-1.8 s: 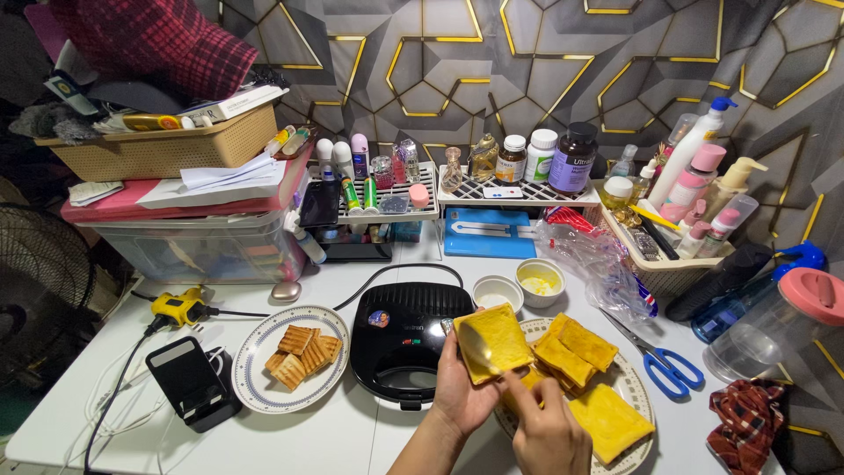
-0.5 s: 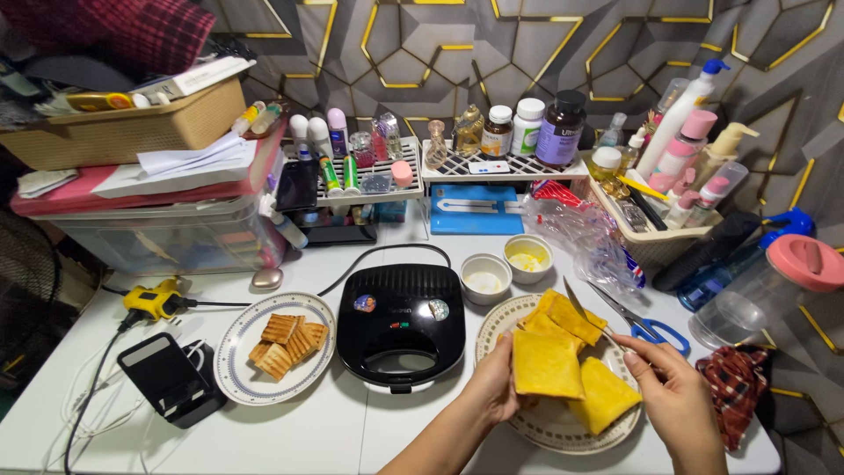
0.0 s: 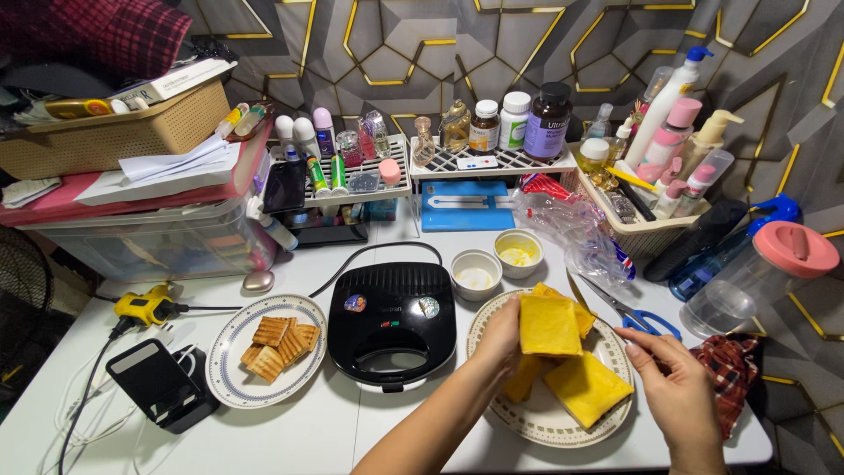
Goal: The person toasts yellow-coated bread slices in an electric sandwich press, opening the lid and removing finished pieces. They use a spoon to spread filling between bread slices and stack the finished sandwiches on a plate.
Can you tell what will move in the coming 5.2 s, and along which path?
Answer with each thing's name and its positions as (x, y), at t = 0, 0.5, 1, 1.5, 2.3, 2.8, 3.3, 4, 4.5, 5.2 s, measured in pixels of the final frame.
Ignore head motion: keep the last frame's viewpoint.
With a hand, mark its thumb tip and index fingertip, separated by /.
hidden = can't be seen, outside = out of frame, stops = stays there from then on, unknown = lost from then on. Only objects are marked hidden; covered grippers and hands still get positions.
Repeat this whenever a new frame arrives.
metal spoon: (596, 314) (635, 307) (525, 305) (563, 313) (649, 365) (636, 364) (632, 364) (663, 367) stops
square yellow-coated sandwich: (550, 325) (546, 323) (548, 320) (548, 320) (548, 320) (548, 320) (548, 320) (554, 343) (539, 390) (530, 390)
yellow half slice of bread: (582, 318) (582, 318) (582, 318) (582, 318) (582, 318) (582, 318) (582, 318) (582, 318) (582, 318) (564, 303)
left hand: (515, 296)/(539, 299) (524, 306)/(522, 301) (491, 295)/(531, 308) (498, 300)/(506, 288) (487, 299)/(483, 283) (497, 298)/(502, 287) (503, 306)/(505, 304) (529, 311)/(524, 315) (528, 349)/(507, 362) (516, 340)/(534, 293)
right hand: (628, 349)/(622, 332) (623, 353)/(618, 341) (544, 345)/(537, 316) (581, 350)/(577, 325) (680, 391)/(683, 375) (650, 382)/(652, 370) (632, 345)/(635, 340) (586, 355)/(583, 368) (569, 393)/(577, 422) (579, 344)/(582, 298)

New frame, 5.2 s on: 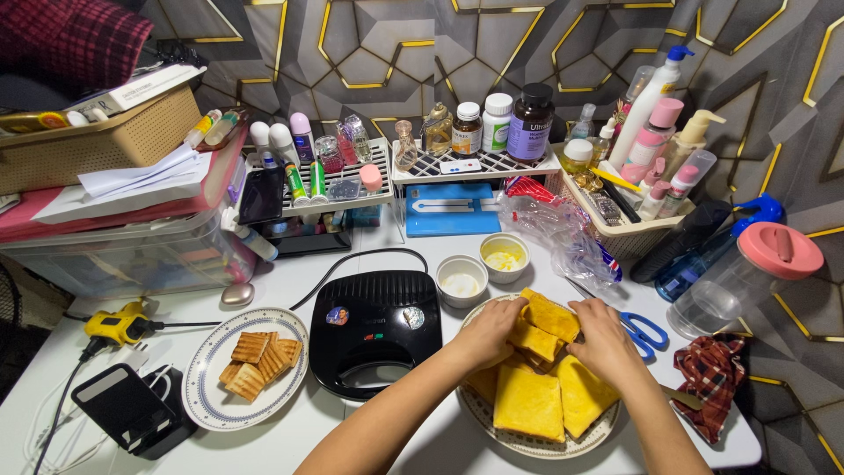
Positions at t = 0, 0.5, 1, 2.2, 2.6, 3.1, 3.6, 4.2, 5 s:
yellow half slice of bread: (533, 340) (516, 342) (289, 328) (221, 329) stops
yellow half slice of bread: (550, 315) (555, 316) (343, 306) (251, 321) (256, 322) (266, 322) (272, 315) stops
yellow half slice of bread: hidden (519, 310) (519, 310) (519, 310) (519, 310) (519, 310) (519, 310) (522, 313) (478, 308)
yellow half slice of bread: hidden hidden (544, 324) (544, 324) (544, 324) (544, 324) (543, 331) (541, 328) (546, 306)
left hand: (506, 348)/(524, 299) (506, 359)/(504, 295) (266, 359)/(249, 300) (188, 356)/(178, 314) (183, 353)/(182, 321) (238, 346)/(223, 329) (447, 320)/(458, 284) (501, 333)/(533, 281) (478, 341)/(488, 262)
right hand: (571, 349)/(572, 302) (574, 341)/(578, 297) (375, 332)/(368, 276) (256, 323)/(241, 301) (246, 313)/(236, 310) (257, 337)/(247, 336) (537, 320)/(539, 301) (541, 359)/(552, 295) (542, 333)/(554, 273)

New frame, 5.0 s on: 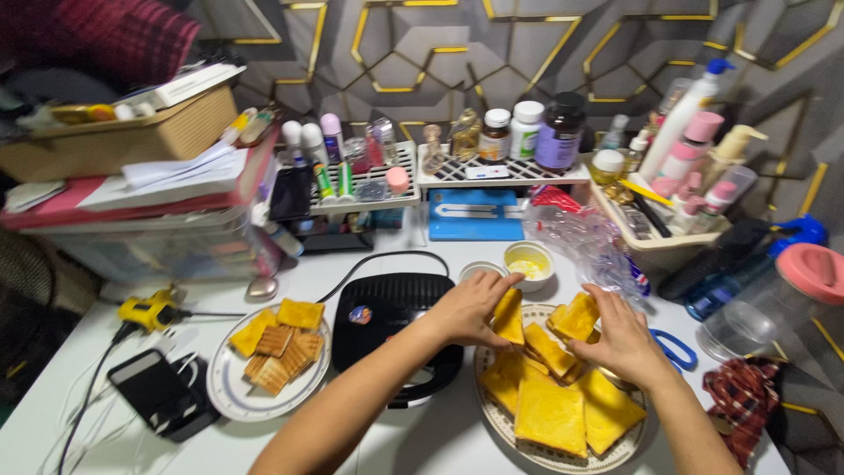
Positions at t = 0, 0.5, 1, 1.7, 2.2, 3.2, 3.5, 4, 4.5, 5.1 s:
yellow half slice of bread: (508, 317) (259, 328) (229, 381) (230, 383) (227, 385) stops
yellow half slice of bread: (575, 318) (431, 302) (292, 369) (248, 345) (238, 367) (227, 354) stops
yellow half slice of bread: (549, 348) (549, 348) (549, 348) (549, 348) (551, 351) (556, 358) (545, 348) (540, 348) (543, 347) (520, 332)
yellow half slice of bread: hidden (551, 328) (551, 328) hidden hidden (570, 328) (571, 328) (569, 326) (593, 322) (585, 315)
left hand: (509, 350)/(522, 272) (261, 360)/(242, 284) (218, 406)/(215, 332) (205, 390)/(196, 328) (172, 358)/(171, 334) (545, 344)/(556, 338) (515, 332)/(532, 315) (511, 326)/(541, 309) (514, 326)/(550, 310) (495, 338)/(511, 289)
right hand: (573, 345)/(586, 285) (417, 335)/(411, 268) (274, 393)/(231, 350) (224, 373)/(197, 316) (204, 382)/(194, 342) (585, 348)/(592, 347) (581, 360)/(593, 319) (585, 356)/(591, 310) (609, 349)/(614, 305) (600, 344)/(611, 295)

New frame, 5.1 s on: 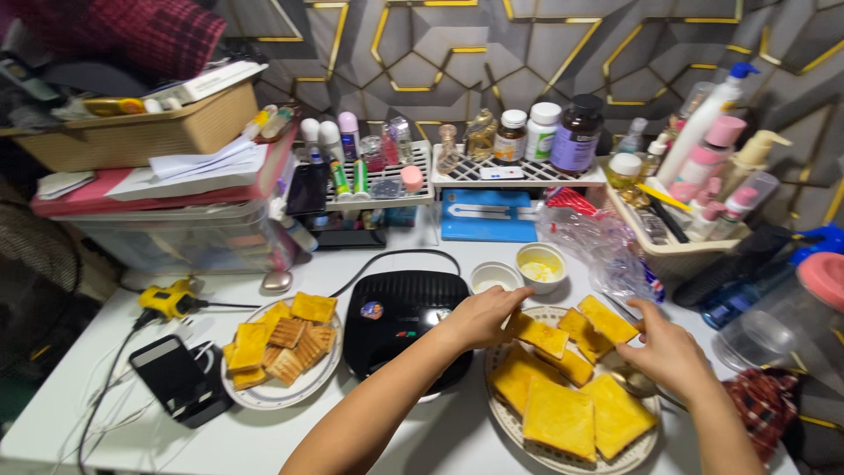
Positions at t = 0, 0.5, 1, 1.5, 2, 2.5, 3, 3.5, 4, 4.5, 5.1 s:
yellow half slice of bread: (538, 334) (329, 314) (264, 377) (272, 376) stops
yellow half slice of bread: (607, 321) (444, 282) (308, 331) (282, 348) (282, 349) (275, 348) stops
yellow half slice of bread: (570, 364) (570, 364) (570, 364) (570, 364) (570, 364) (570, 364) (562, 358) (558, 357) (563, 360) (557, 348) (300, 299)
yellow half slice of bread: (584, 335) (584, 335) (584, 335) (584, 335) (584, 335) (584, 335) (582, 331) (578, 325) (602, 324) (615, 318) (426, 296)
left hand: (515, 339)/(533, 290) (305, 339)/(301, 283) (222, 393)/(238, 336) (229, 401)/(231, 340) (222, 349)/(238, 310) (459, 330)/(474, 292) (539, 336)/(559, 303) (535, 331)/(557, 302) (549, 336)/(574, 309) (540, 348)/(566, 302) (263, 322)/(257, 263)
right hand: (622, 350)/(635, 301) (448, 312)/(452, 264) (305, 349)/(285, 308) (282, 356)/(261, 318) (285, 361)/(260, 322) (525, 313)/(523, 286) (608, 356)/(606, 323) (600, 352)/(597, 306) (620, 351)/(629, 306) (626, 347)/(642, 299) (428, 324)/(431, 274)

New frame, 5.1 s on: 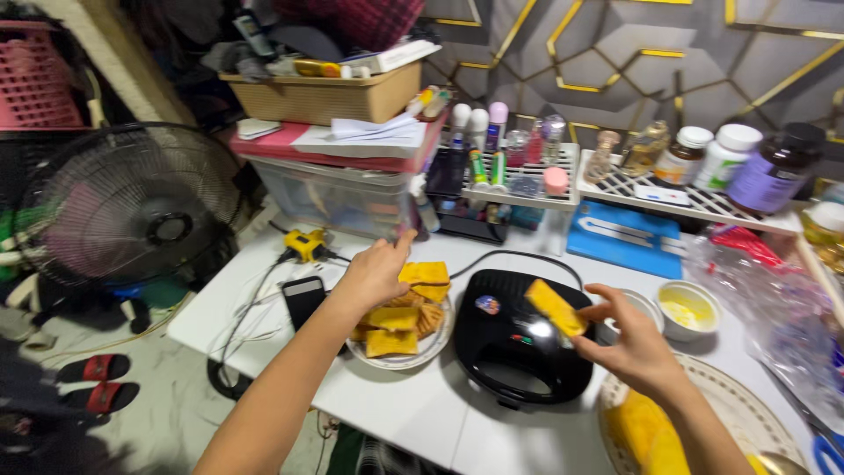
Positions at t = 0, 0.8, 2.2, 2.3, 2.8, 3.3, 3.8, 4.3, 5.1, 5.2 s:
yellow half slice of bread: (423, 273) (384, 284) (359, 295) (370, 288) stops
yellow half slice of bread: (557, 307) (417, 275) (424, 285) (423, 285) stops
square yellow bread slice: (636, 422) (636, 422) (636, 422) (636, 422) (631, 417) (634, 417) (636, 384) (725, 384) (743, 394) (746, 395)
left hand: (404, 289)/(411, 232) (360, 298)/(357, 250) (407, 297)/(411, 266) (431, 306)/(436, 269) (602, 420)/(666, 381) (614, 429)/(693, 394) (608, 381)/(689, 352) (687, 387)/(760, 339) (664, 399)/(714, 357) (642, 409)/(703, 368)
right hand: (574, 341)/(588, 289) (418, 296)/(418, 253) (431, 305)/(418, 286) (466, 316)/(455, 295) (721, 420)/(709, 405) (705, 450)/(703, 430) (712, 452)/(708, 434) (799, 429)/(805, 399) (791, 435)/(792, 406) (784, 429)/(779, 404)

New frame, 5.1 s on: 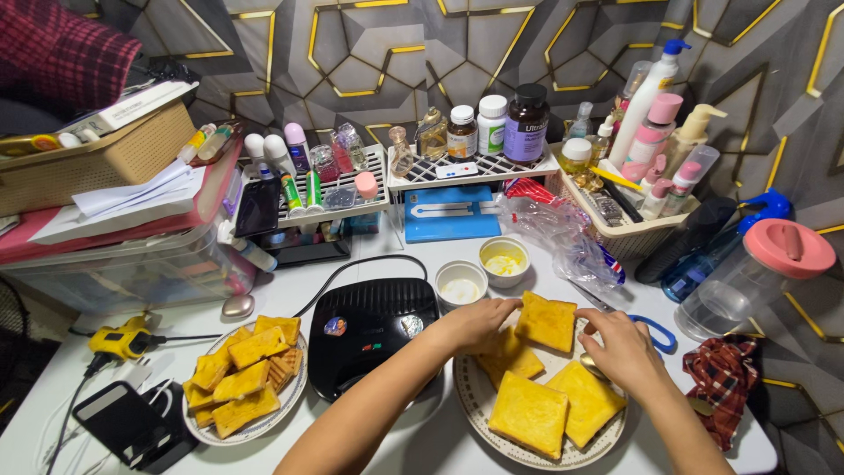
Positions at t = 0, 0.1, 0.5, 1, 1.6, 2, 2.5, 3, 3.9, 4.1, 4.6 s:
square yellow bread slice: (512, 359) (515, 355) (501, 355) (498, 366) (477, 336) (530, 316) (536, 322) (524, 334) (504, 343) stops
left hand: (501, 351)/(522, 299) (487, 369)/(517, 312) (477, 377)/(506, 321) (468, 389)/(509, 325) (452, 355)/(491, 290) (517, 345)/(538, 276) (529, 343)/(524, 337) (505, 356)/(504, 342) (381, 418)/(389, 395) (367, 431)/(380, 396) (366, 377)/(379, 356)
right hand: (583, 339)/(579, 315) (578, 336)/(572, 316) (531, 352)/(522, 336) (534, 345)/(530, 330) (572, 327)/(568, 315) (582, 321)/(578, 306) (546, 341)/(558, 340) (540, 345)/(554, 342) (554, 318)/(550, 313) (553, 325)/(547, 319) (459, 337)/(458, 332)

